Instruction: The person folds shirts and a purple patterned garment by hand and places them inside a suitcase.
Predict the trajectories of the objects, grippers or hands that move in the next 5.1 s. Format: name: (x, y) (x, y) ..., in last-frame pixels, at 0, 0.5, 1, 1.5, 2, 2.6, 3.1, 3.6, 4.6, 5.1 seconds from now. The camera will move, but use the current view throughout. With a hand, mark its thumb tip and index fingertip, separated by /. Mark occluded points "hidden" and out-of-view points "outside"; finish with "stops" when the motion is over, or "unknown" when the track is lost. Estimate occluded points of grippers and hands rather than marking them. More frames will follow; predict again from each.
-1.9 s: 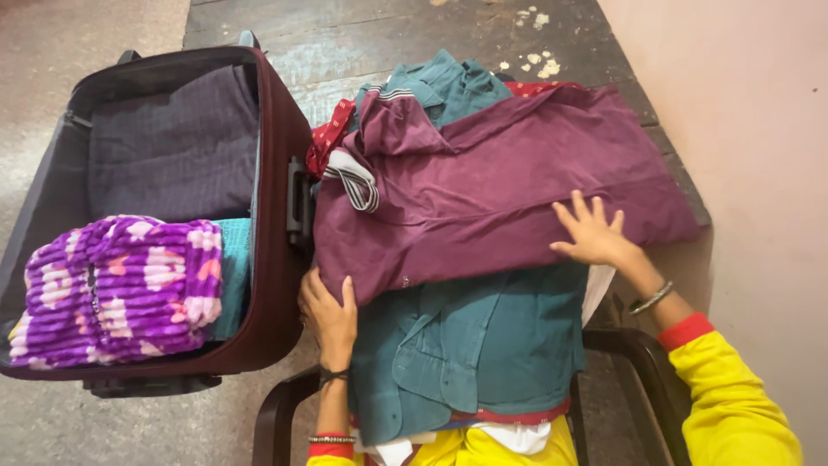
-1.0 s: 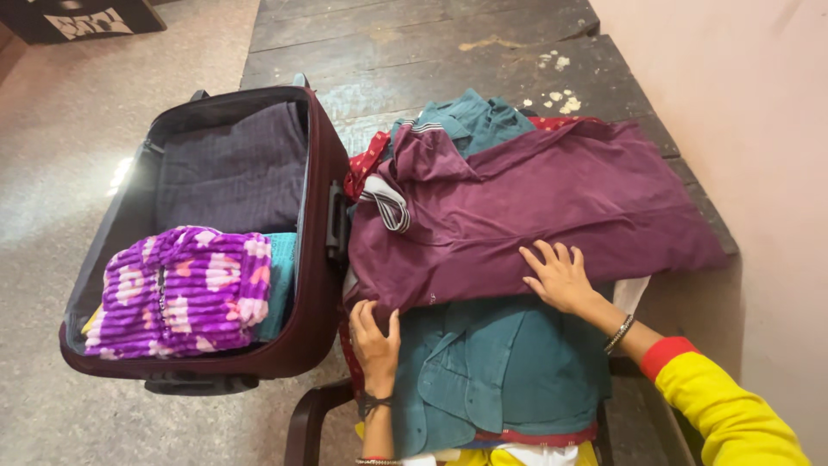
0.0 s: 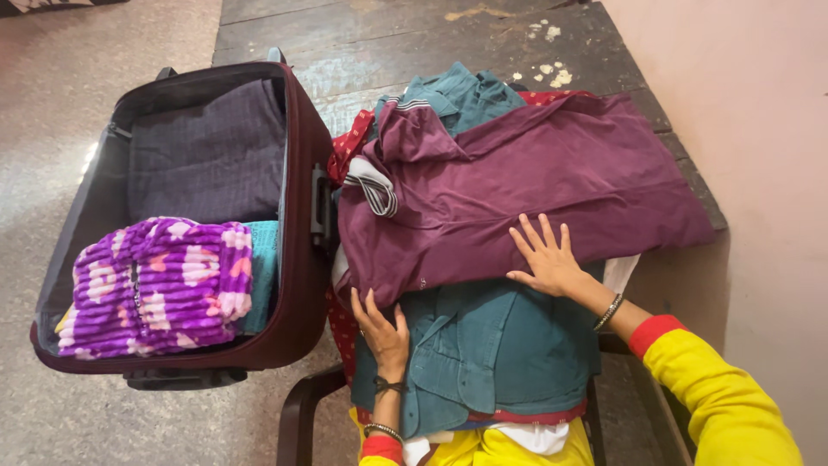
left hand: (399, 305)/(369, 290) (399, 303)/(366, 289) (382, 295)/(376, 282) (386, 285)/(364, 263) (345, 284)/(336, 268) (365, 258)/(359, 266) (407, 261)/(402, 251) (443, 266)/(429, 234) (444, 264)/(429, 233) unknown
right hand: (510, 276)/(513, 229) (512, 278)/(513, 227) (529, 279)/(512, 228) (528, 280)/(510, 230) (528, 273)/(510, 227) (551, 270)/(512, 230) (536, 282)/(513, 229) (532, 249)/(530, 218) (533, 250)/(530, 217) (537, 244)/(532, 214)

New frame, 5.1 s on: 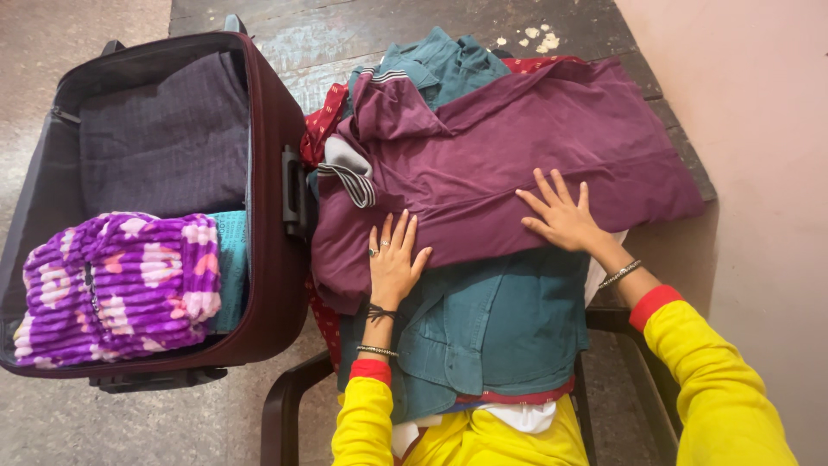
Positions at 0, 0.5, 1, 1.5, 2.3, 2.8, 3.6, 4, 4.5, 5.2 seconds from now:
right hand: (525, 223)/(520, 192) (544, 206)/(554, 171) (550, 193)/(571, 169) (550, 194)/(572, 166) (585, 180)/(610, 157) (565, 184)/(582, 161) (383, 184)/(376, 168) (390, 228)/(379, 223) (393, 239)/(384, 218) (401, 239)/(394, 222)

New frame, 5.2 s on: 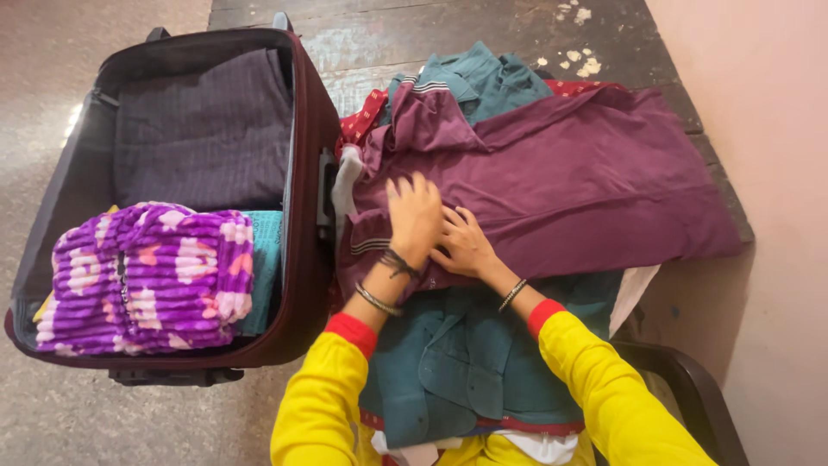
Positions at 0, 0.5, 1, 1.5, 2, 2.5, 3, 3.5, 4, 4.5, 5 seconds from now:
left hand: (427, 197)/(418, 178) (415, 228)/(398, 195) (412, 226)/(380, 190) (411, 225)/(380, 190) (411, 224)/(381, 191) (411, 226)/(381, 192) (411, 225)/(382, 192) (411, 225)/(382, 192) (407, 223)/(377, 192) (416, 123)/(396, 94) (361, 68)/(363, 61)
right hand: (430, 251)/(425, 234) (436, 233)/(432, 210) (452, 234)/(453, 200) (452, 233)/(456, 199) (452, 233)/(456, 199) (454, 233)/(464, 192) (454, 230)/(469, 192) (455, 231)/(465, 201) (540, 196)/(546, 164) (594, 125)/(596, 91) (605, 89)/(602, 83)

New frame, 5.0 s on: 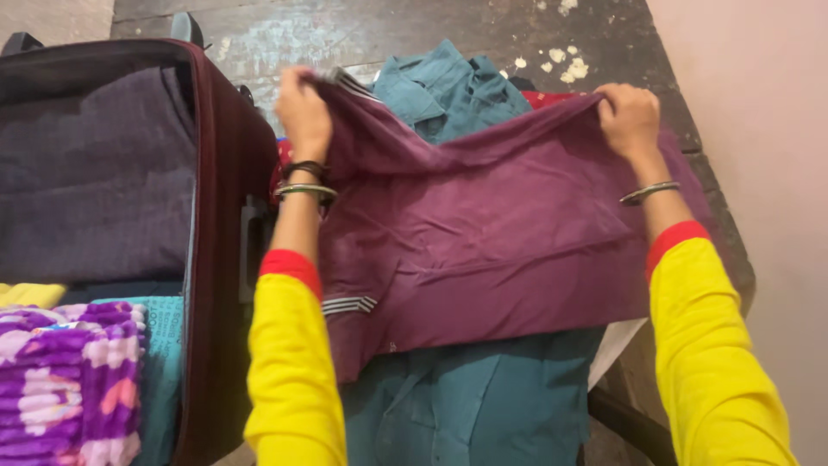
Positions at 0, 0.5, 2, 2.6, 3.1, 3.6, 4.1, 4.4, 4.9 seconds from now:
maroon polo shirt: (498, 233) (472, 252) (496, 258) (495, 252) (498, 259) (515, 270) (511, 286) (506, 283) (511, 288)
left hand: (304, 82)/(307, 72) (207, 168)/(217, 153) (354, 348)/(336, 343) (376, 265)/(356, 224) (338, 253)/(343, 230) (359, 371)/(366, 317) (339, 381)/(345, 343) (319, 372)/(327, 349) (333, 301)/(319, 277)
right hand: (599, 105)/(595, 97) (667, 168)/(658, 171) (712, 220)/(704, 202) (636, 203)/(647, 174) (639, 195)/(667, 169) (449, 308)/(440, 267) (400, 361)/(369, 338) (400, 351)/(373, 333) (386, 288)/(398, 260)

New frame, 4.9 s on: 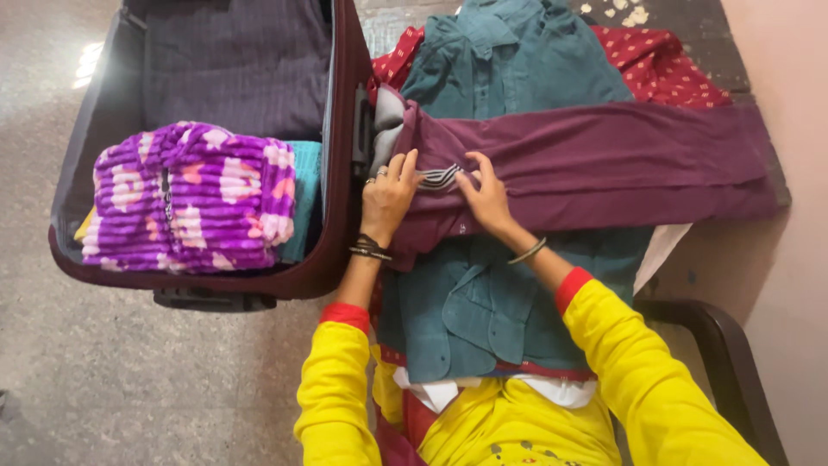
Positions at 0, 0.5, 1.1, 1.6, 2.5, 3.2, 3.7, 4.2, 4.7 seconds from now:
maroon polo shirt: (569, 171) (558, 167) (556, 169) (555, 168) (545, 168) (539, 167) (539, 164) (508, 168) (508, 166)
left hand: (420, 175)/(412, 151) (411, 113)/(396, 109) (389, 107)/(386, 101) (444, 181)/(428, 148) (432, 175)/(420, 150) stops
right hand: (459, 177)/(469, 157) (445, 201)/(433, 176) (441, 201)/(429, 175) (440, 199)/(434, 168) (671, 160)/(691, 143) (714, 162)/(742, 161) (735, 151)/(740, 157) (603, 172)/(596, 152) (627, 122)/(622, 114)

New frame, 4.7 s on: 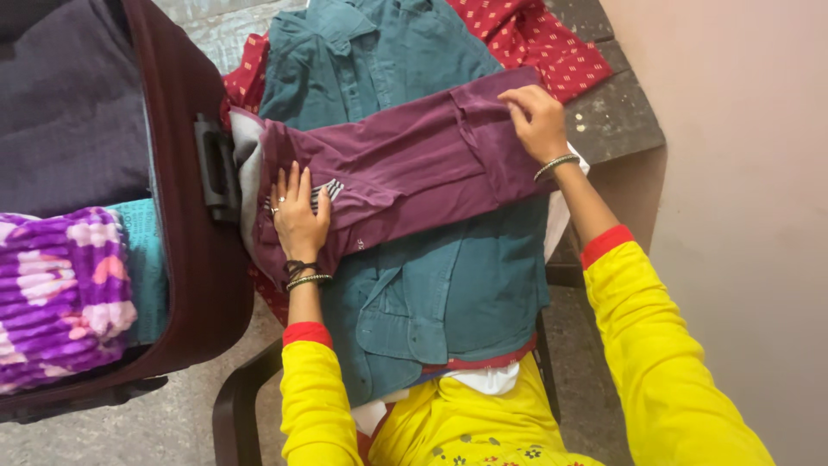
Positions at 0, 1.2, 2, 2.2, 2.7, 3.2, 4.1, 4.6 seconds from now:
maroon polo shirt: (401, 168) (407, 172) (412, 172) (411, 168) (415, 173) (425, 171) (396, 190) (399, 192)
left hand: (324, 191)/(306, 169) (322, 193)/(306, 172) (321, 193)/(305, 172) (320, 191)/(303, 171) (330, 192)/(309, 168) (347, 201)/(329, 167) (348, 201)/(336, 177) (350, 202)/(337, 179)
right hand: (511, 102)/(504, 94) (469, 143)/(476, 116) (526, 127)/(542, 89) (525, 132)/(532, 83) (540, 138)/(546, 78) (557, 126)/(562, 60) (430, 182)/(424, 143) (414, 169)/(410, 133)

